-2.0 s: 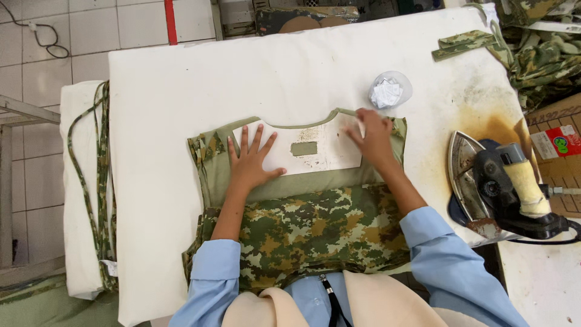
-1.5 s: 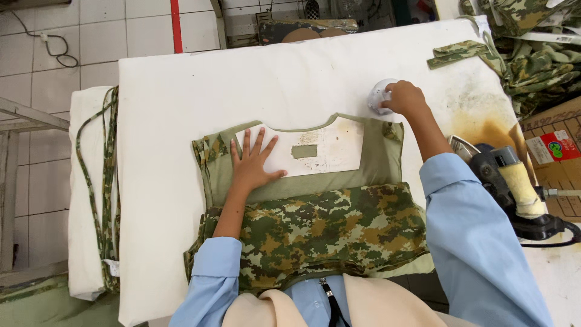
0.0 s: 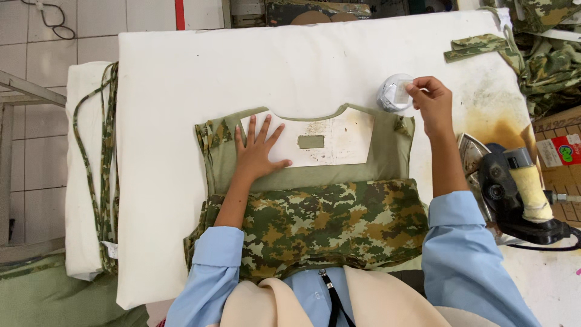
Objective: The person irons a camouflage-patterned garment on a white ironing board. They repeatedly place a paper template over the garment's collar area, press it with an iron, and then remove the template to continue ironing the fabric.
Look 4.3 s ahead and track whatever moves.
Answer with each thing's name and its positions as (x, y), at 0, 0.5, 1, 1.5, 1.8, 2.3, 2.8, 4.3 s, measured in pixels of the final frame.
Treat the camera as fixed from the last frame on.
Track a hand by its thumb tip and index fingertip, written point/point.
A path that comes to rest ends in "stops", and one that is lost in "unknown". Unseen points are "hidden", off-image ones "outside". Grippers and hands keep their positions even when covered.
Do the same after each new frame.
white paper collar template: (309, 153) (302, 154) (303, 155) (303, 156) (302, 156) (303, 156) (307, 155) (286, 147)
steam iron: (508, 193) (508, 193) (508, 193) (508, 193) (508, 193) (508, 193) (508, 193) (350, 140)
small white size label: (402, 93) (313, 134) (309, 141) stops
right hand: (408, 88)/(412, 85) (309, 149)/(309, 140) (323, 159)/(310, 149) (327, 159)/(310, 148) (329, 158)/(311, 146) (330, 159)/(313, 148) (385, 144)/(379, 131) (326, 146)/(343, 126)

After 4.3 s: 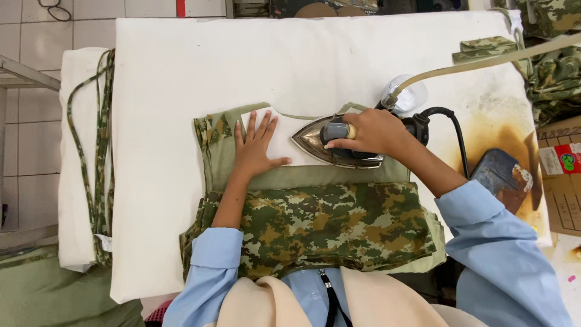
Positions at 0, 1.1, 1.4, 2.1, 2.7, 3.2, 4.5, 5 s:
white paper collar template: (287, 145) (310, 150) (137, 171) (153, 202) (153, 202) (153, 202) (288, 155) (306, 153)
steam iron: (354, 143) (501, 198) (506, 199) stops
green and camouflage garment panel: hidden hidden (315, 226) (325, 223) (312, 162) (306, 163) (308, 176) (308, 176)
left hand: (294, 162)/(277, 119) (256, 127)/(256, 120) (105, 239)/(100, 238) (315, 241)/(322, 225) (221, 117)/(223, 114) (256, 108)/(254, 96) (297, 136)/(303, 117) (287, 168)/(280, 116)
right hand: (329, 147)/(347, 127) (500, 167)/(518, 183) (416, 201)/(423, 199) (349, 240)/(361, 235) (404, 125)/(409, 122) (332, 132)/(339, 112) (332, 147)/(343, 122) (341, 137)/(357, 114)

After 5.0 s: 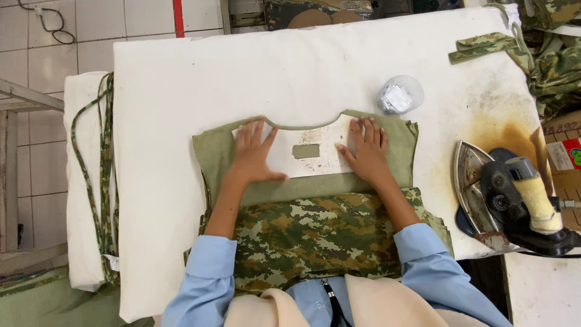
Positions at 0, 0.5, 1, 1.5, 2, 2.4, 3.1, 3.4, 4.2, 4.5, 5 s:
small white size label: hidden hidden hidden hidden hidden hidden (394, 94) (302, 145) (305, 151) stops
right hand: (339, 146)/(353, 122) (335, 145)/(349, 122) (333, 145)/(349, 122) (332, 144)/(349, 121) (405, 89)/(403, 89) (399, 100)/(404, 97) (374, 100)/(379, 95) (300, 146)/(303, 145) (310, 170)/(304, 157) stops

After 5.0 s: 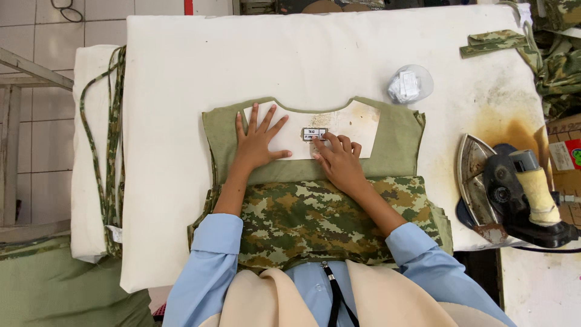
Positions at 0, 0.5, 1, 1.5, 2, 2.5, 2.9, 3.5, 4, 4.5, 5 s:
white paper collar template: (305, 147) (305, 147) (313, 147) (313, 148) (284, 141) (287, 140) (315, 146) (259, 132) (155, 206) stops
steam iron: (511, 193) (511, 193) (511, 195) (497, 187) (350, 141) (354, 143) (483, 176) (513, 195) stops
green and camouflage garment panel: hidden hidden hidden hidden hidden hidden hidden hidden (318, 218) (335, 213) (331, 174)
left hand: (294, 155)/(288, 117) (293, 155)/(288, 118) (295, 154)/(288, 115) (293, 156)/(286, 116) (294, 158)/(278, 112) (291, 159)/(277, 112) (270, 130)/(264, 105) (192, 151)/(188, 140) (158, 244)/(108, 240) (338, 235)/(342, 219) (204, 167)/(209, 162)
right hand: (317, 155)/(313, 141) (317, 155)/(314, 140) (511, 154)/(549, 150) (484, 159)/(506, 153) (321, 141)/(332, 123) (327, 138)/(338, 121) (485, 147)/(501, 141) (523, 159)/(552, 147) (368, 250)/(369, 230) (371, 221)/(380, 231) (453, 158)/(447, 147)

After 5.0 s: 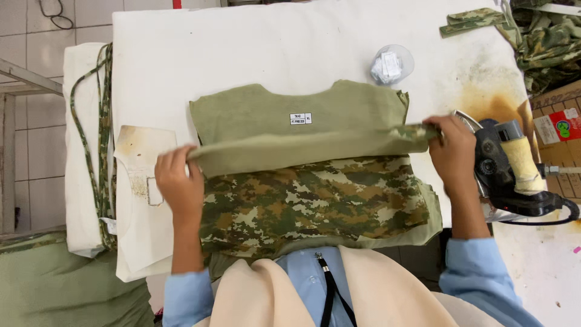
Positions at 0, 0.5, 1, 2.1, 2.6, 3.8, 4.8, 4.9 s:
white paper collar template: (143, 195) (143, 195) (143, 196) (295, 133) (300, 124) (300, 129) stops
green and camouflage garment panel: (313, 153) (297, 142) (297, 139) (297, 139) (297, 139) (297, 139) (303, 152) (303, 153)
left hand: (189, 153)/(194, 148) (241, 103)/(231, 95) (172, 146)/(140, 146) (307, 123)/(307, 102) (279, 147)/(268, 99) (280, 152)/(266, 103) (272, 158)/(271, 160) (273, 156)/(272, 157)
right hand: (432, 134)/(426, 122) (348, 99)/(352, 89) (350, 107)/(351, 91) (325, 119)/(336, 95) (326, 110)/(345, 85) (325, 117)/(344, 89) (342, 151)/(340, 150) (341, 149)/(340, 150)

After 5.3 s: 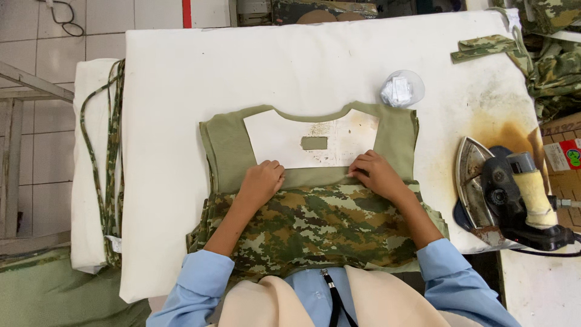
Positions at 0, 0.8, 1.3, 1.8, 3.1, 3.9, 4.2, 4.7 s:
left hand: (280, 176)/(278, 177) (250, 135)/(241, 114) (290, 168)/(274, 122) (291, 170)/(277, 122) (292, 163)/(276, 119) stops
right hand: (352, 175)/(351, 174) (344, 144)/(350, 122) (333, 147)/(344, 120) (331, 143)/(347, 114) (333, 142)/(349, 116) stops

